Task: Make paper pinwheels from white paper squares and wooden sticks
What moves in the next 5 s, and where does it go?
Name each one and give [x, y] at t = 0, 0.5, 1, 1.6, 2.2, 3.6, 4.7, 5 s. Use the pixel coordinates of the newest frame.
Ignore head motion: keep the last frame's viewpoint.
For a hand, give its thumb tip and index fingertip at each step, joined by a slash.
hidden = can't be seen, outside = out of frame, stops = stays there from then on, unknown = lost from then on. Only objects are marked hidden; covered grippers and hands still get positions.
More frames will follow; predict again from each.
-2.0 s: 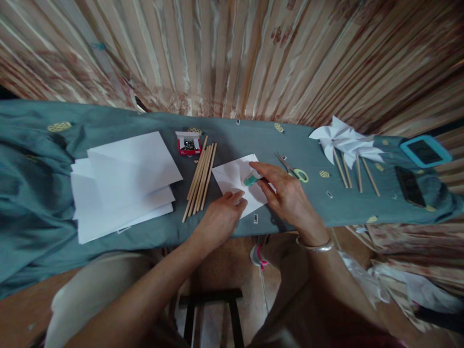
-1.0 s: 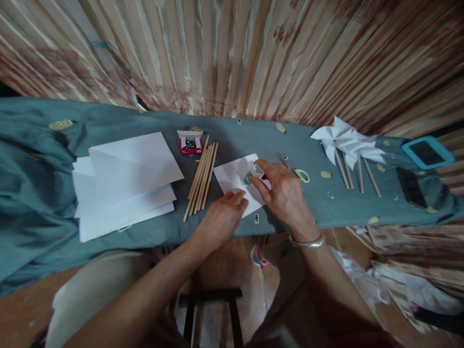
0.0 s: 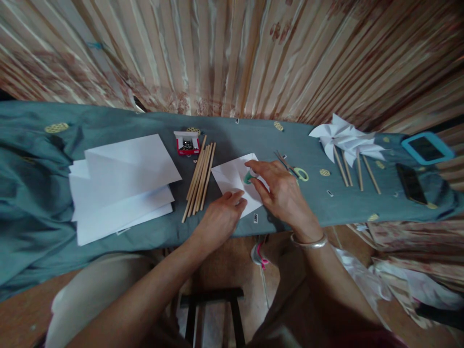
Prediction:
green glue stick: [250, 176] [250, 177] [252, 175] [250, 176] [265, 176] [247, 181] [235, 198] [233, 199]
left hand: [237, 211]/[243, 206] [237, 211]/[244, 207] [236, 211]/[243, 206] [237, 212]/[243, 207] [236, 211]/[243, 206] [224, 190]/[226, 172] [235, 183]/[236, 176] [232, 185]/[234, 179]
right hand: [255, 179]/[243, 166] [255, 180]/[246, 167] [251, 178]/[250, 166] [255, 180]/[247, 167] [266, 178]/[270, 170] [261, 186]/[258, 177] [245, 198]/[230, 201] [243, 205]/[232, 203]

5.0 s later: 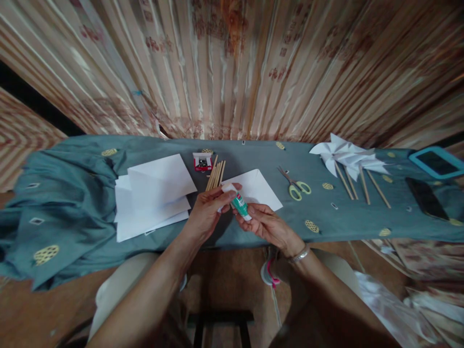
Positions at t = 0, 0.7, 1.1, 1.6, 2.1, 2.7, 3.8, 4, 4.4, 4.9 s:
green glue stick: [240, 205] [239, 206] [239, 208] [236, 205] [240, 200] [238, 201] [238, 201] [238, 202] [244, 202] [259, 199]
left hand: [239, 193]/[241, 189] [237, 194]/[239, 191] [238, 195]/[240, 191] [236, 191]/[238, 189] [238, 189]/[237, 185] [238, 187]/[237, 185] [239, 188]/[237, 184] [239, 188]/[237, 184] [247, 196]/[244, 187] [229, 190]/[240, 182]
right hand: [249, 210]/[239, 210] [246, 209]/[239, 210] [246, 207]/[236, 224] [245, 208]/[239, 212] [237, 214]/[239, 200] [239, 215]/[233, 206] [235, 213]/[235, 202] [235, 213]/[236, 201] [240, 213]/[237, 202] [258, 211]/[254, 198]

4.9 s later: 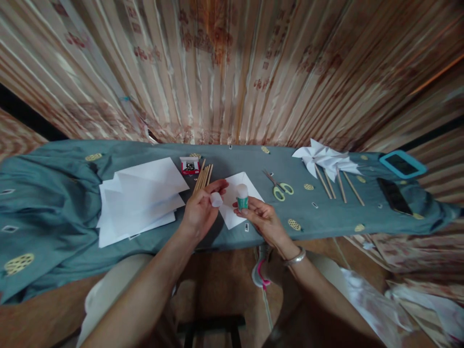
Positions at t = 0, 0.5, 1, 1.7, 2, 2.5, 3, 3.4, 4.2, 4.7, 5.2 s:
green glue stick: [242, 200] [233, 210] [234, 208] [235, 212] [230, 212] [219, 214] [200, 196] [198, 200] [187, 196] [186, 199] [186, 199]
white glue stick cap: [216, 199] [214, 196] [218, 196] [222, 200] [221, 201] [211, 203] [200, 186] [200, 188] [191, 186] stops
left hand: [213, 192]/[224, 184] [215, 192]/[219, 183] [218, 192]/[222, 185] [226, 193]/[232, 187] [223, 194]/[230, 188] [213, 196]/[219, 191] [202, 192]/[199, 177] [202, 207]/[208, 192] [195, 204]/[201, 192] [220, 220]/[229, 212] [232, 229]/[235, 219]
right hand: [241, 212]/[238, 200] [236, 221]/[232, 213] [236, 219]/[233, 212] [235, 219]/[233, 212] [230, 219]/[229, 215] [217, 223]/[215, 219] [199, 211]/[196, 203] [211, 226]/[206, 216] [252, 226]/[248, 206] [244, 223]/[242, 208] [245, 223]/[243, 208]

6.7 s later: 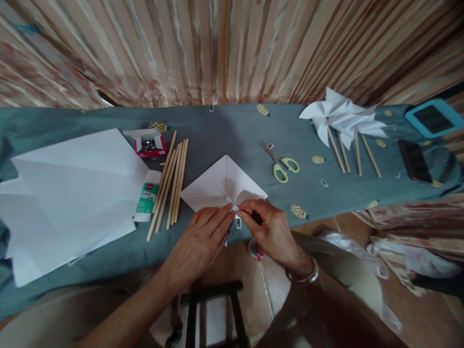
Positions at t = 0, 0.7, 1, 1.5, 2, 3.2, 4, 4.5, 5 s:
slit white paper square: [225, 191] [226, 192] [226, 192] [227, 192] [226, 192] [226, 192] [222, 197] [216, 203] [220, 202]
left hand: [225, 233]/[237, 215] [227, 233]/[237, 213] [228, 233]/[236, 214] [228, 232]/[235, 213] [228, 232]/[234, 211] [230, 237]/[233, 217] [221, 240]/[227, 217] [205, 231]/[212, 205] [206, 233]/[217, 207]
right hand: [240, 211]/[237, 214] [240, 210]/[239, 216] [239, 210]/[239, 215] [239, 210]/[239, 214] [239, 208]/[240, 215] [240, 209]/[240, 212] [253, 190]/[249, 177] [261, 201]/[254, 186] [237, 175]/[225, 158]

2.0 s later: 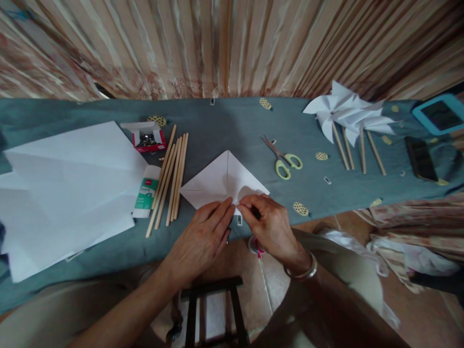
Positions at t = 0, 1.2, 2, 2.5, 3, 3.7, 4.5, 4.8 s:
slit white paper square: [227, 189] [227, 188] [223, 193] [217, 198] [221, 198] [222, 217] stops
left hand: [228, 229]/[235, 208] [231, 234]/[233, 213] [221, 236]/[228, 213] [206, 227]/[212, 201] [206, 229]/[218, 204] [196, 232]/[215, 211] [202, 245]/[222, 228] [203, 245]/[222, 227]
right hand: [241, 205]/[241, 211] [241, 205]/[241, 209] [254, 186]/[251, 173] [263, 198]/[256, 183] [238, 171]/[226, 153] [264, 232]/[252, 213] [247, 240]/[241, 238] [240, 231]/[235, 227]

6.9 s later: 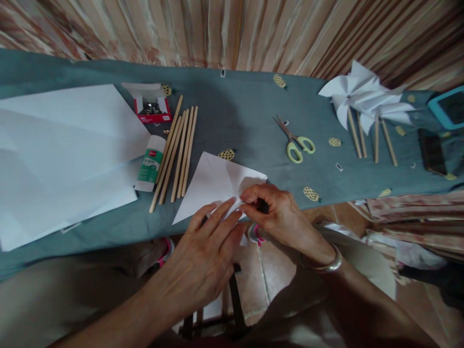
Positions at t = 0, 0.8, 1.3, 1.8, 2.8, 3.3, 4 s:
slit white paper square: [226, 195] [226, 195] [226, 195] [226, 194] [223, 185] [221, 191] [248, 173]
left hand: [229, 250]/[248, 229] [231, 249]/[248, 226] [230, 248]/[247, 224] [229, 245]/[246, 221] [215, 214]/[235, 195] [198, 210]/[209, 202] [211, 204]/[229, 188]
right hand: [243, 204]/[243, 205] [243, 206]/[243, 205] [242, 206]/[243, 206] [243, 206]/[243, 206] [255, 171]/[250, 158] [244, 164]/[241, 160] [275, 186]/[274, 165]

